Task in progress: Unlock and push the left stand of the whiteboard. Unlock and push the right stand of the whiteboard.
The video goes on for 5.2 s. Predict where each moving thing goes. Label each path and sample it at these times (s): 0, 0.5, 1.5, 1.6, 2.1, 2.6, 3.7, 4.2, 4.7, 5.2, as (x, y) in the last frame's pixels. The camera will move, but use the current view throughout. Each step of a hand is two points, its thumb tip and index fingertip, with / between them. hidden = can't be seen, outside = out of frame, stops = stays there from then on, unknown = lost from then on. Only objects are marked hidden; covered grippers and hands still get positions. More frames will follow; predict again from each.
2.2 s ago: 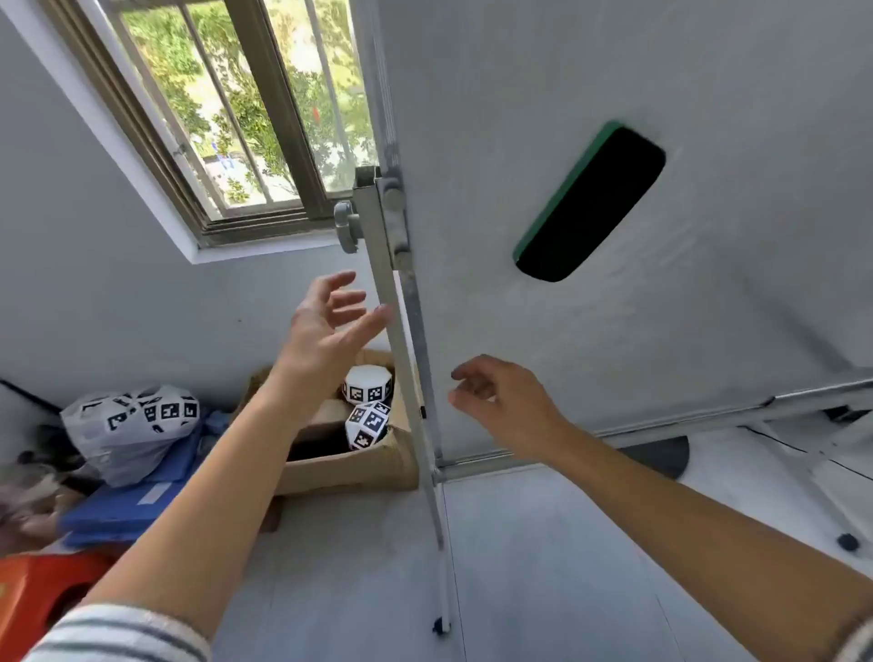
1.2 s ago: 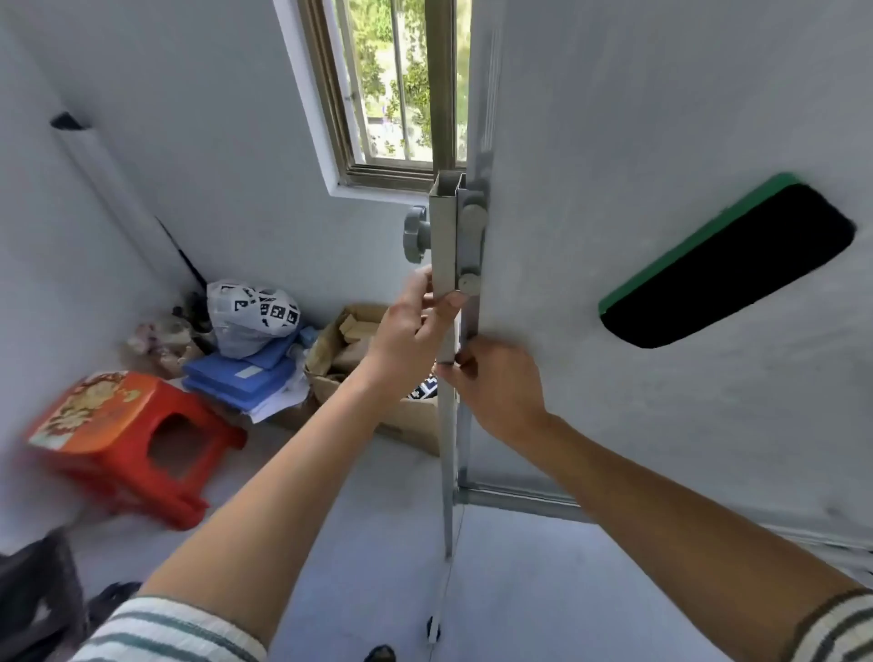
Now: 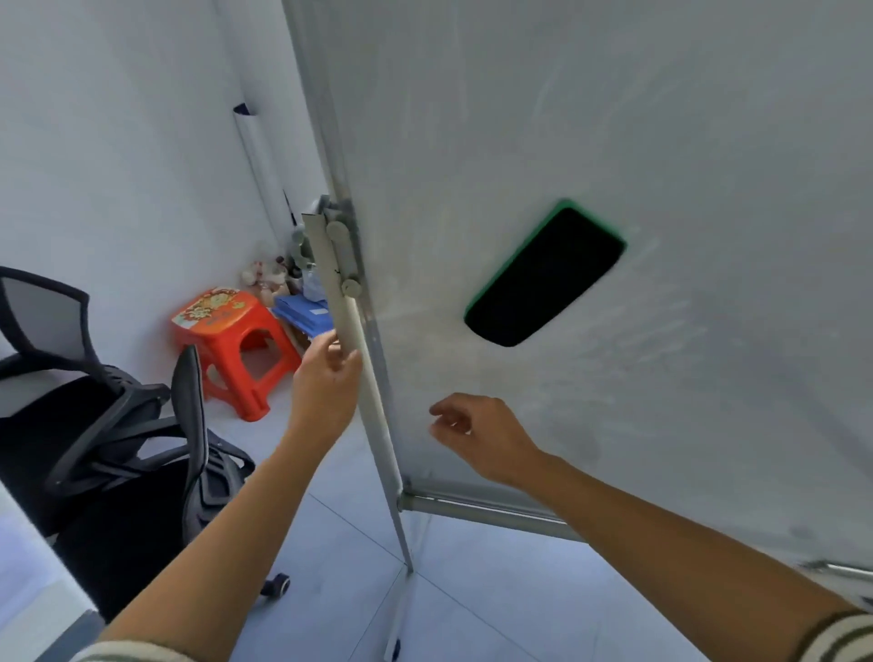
rolling whiteboard with metal stand: (628, 287) (628, 287) (628, 287) (628, 287) outside outside hidden hidden hidden hidden
left hand: (357, 348)/(355, 333) (687, 573)/(700, 570) outside outside outside outside unknown
right hand: (433, 426)/(430, 415) outside outside outside outside outside unknown

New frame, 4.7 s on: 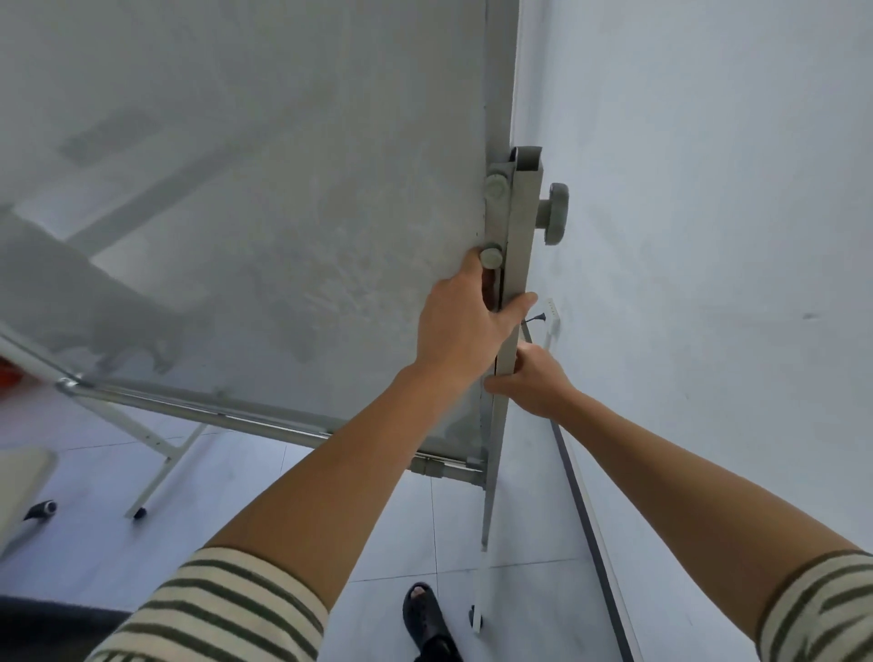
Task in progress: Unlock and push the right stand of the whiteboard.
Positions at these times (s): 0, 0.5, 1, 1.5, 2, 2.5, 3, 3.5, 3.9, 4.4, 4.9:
rolling whiteboard with metal stand: (252, 225) (277, 324) outside hidden hidden hidden hidden hidden hidden hidden hidden
left hand: (540, 289)/(499, 261) (695, 527)/(618, 453) unknown
right hand: (483, 384)/(494, 376) (552, 557)/(565, 534) outside unknown

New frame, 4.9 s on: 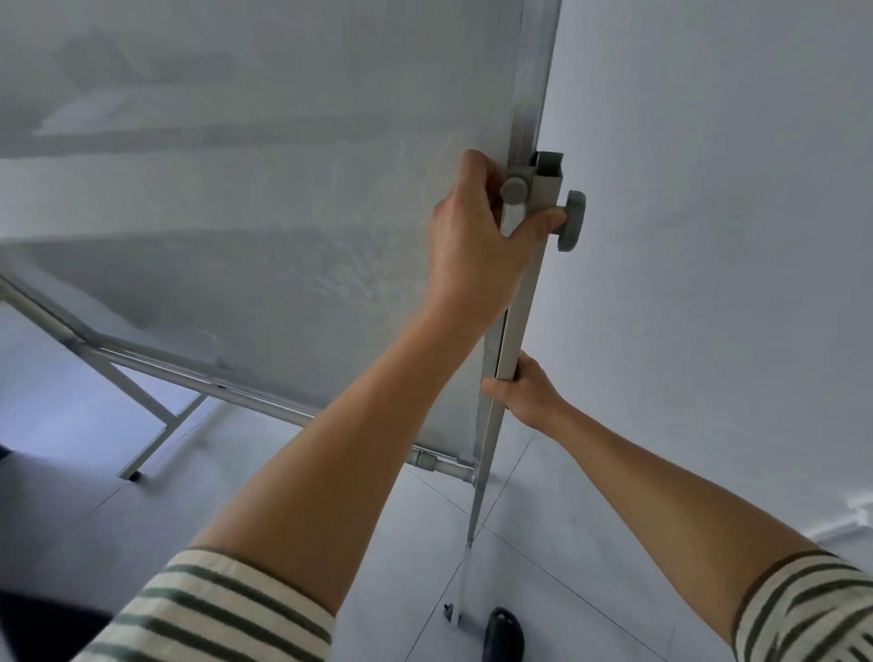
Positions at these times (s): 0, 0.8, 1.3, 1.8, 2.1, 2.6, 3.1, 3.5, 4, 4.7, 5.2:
rolling whiteboard with metal stand: (266, 205) (795, 487) outside hidden hidden hidden hidden hidden hidden hidden hidden
left hand: (558, 209)/(501, 196) outside unknown
right hand: (482, 383)/(492, 376) (807, 620)/(841, 608) outside outside unknown

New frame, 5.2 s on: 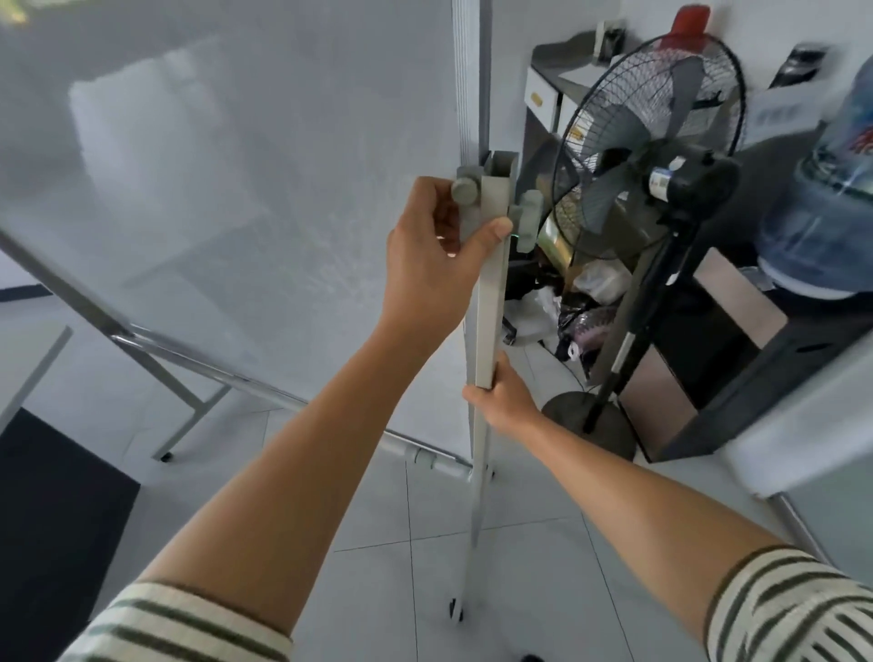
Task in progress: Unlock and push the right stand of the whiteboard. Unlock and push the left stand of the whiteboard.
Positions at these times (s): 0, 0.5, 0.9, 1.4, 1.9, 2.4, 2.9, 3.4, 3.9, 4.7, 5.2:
rolling whiteboard with metal stand: (245, 198) (275, 319) (382, 513) hidden hidden (535, 409) (535, 409) (535, 409) (535, 409) (551, 393) (659, 384)
left hand: (507, 221)/(468, 210) (737, 519)/(641, 453) unknown
right hand: (464, 389)/(476, 369) (536, 569)/(543, 527) outside unknown

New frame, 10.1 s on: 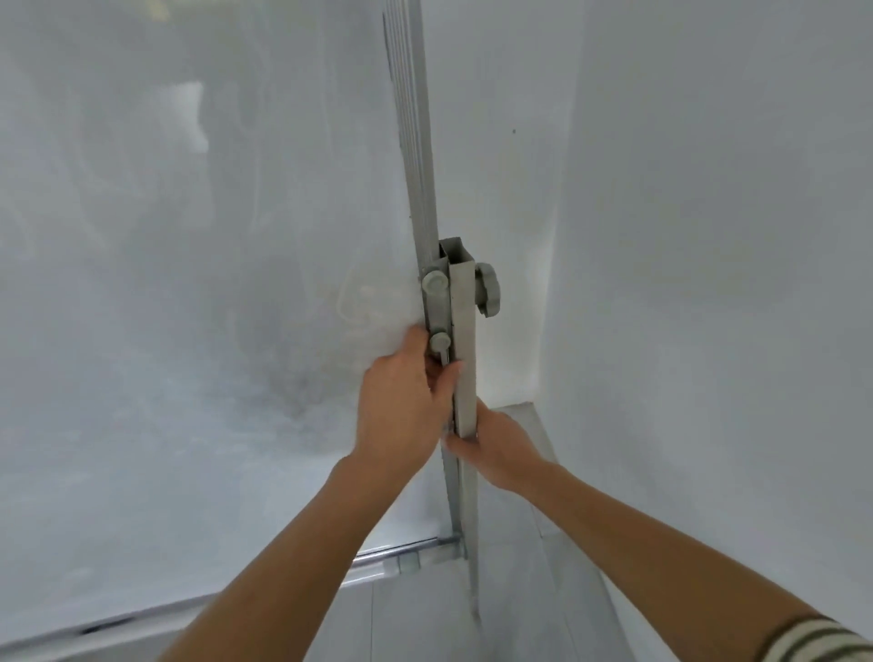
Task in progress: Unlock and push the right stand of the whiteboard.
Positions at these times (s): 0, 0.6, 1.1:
rolling whiteboard with metal stand: (211, 300) (196, 346) (220, 360)
left hand: (459, 355)/(439, 341) (564, 540)/(534, 512) outside
right hand: (440, 434)/(450, 418) (511, 575)/(525, 558) outside

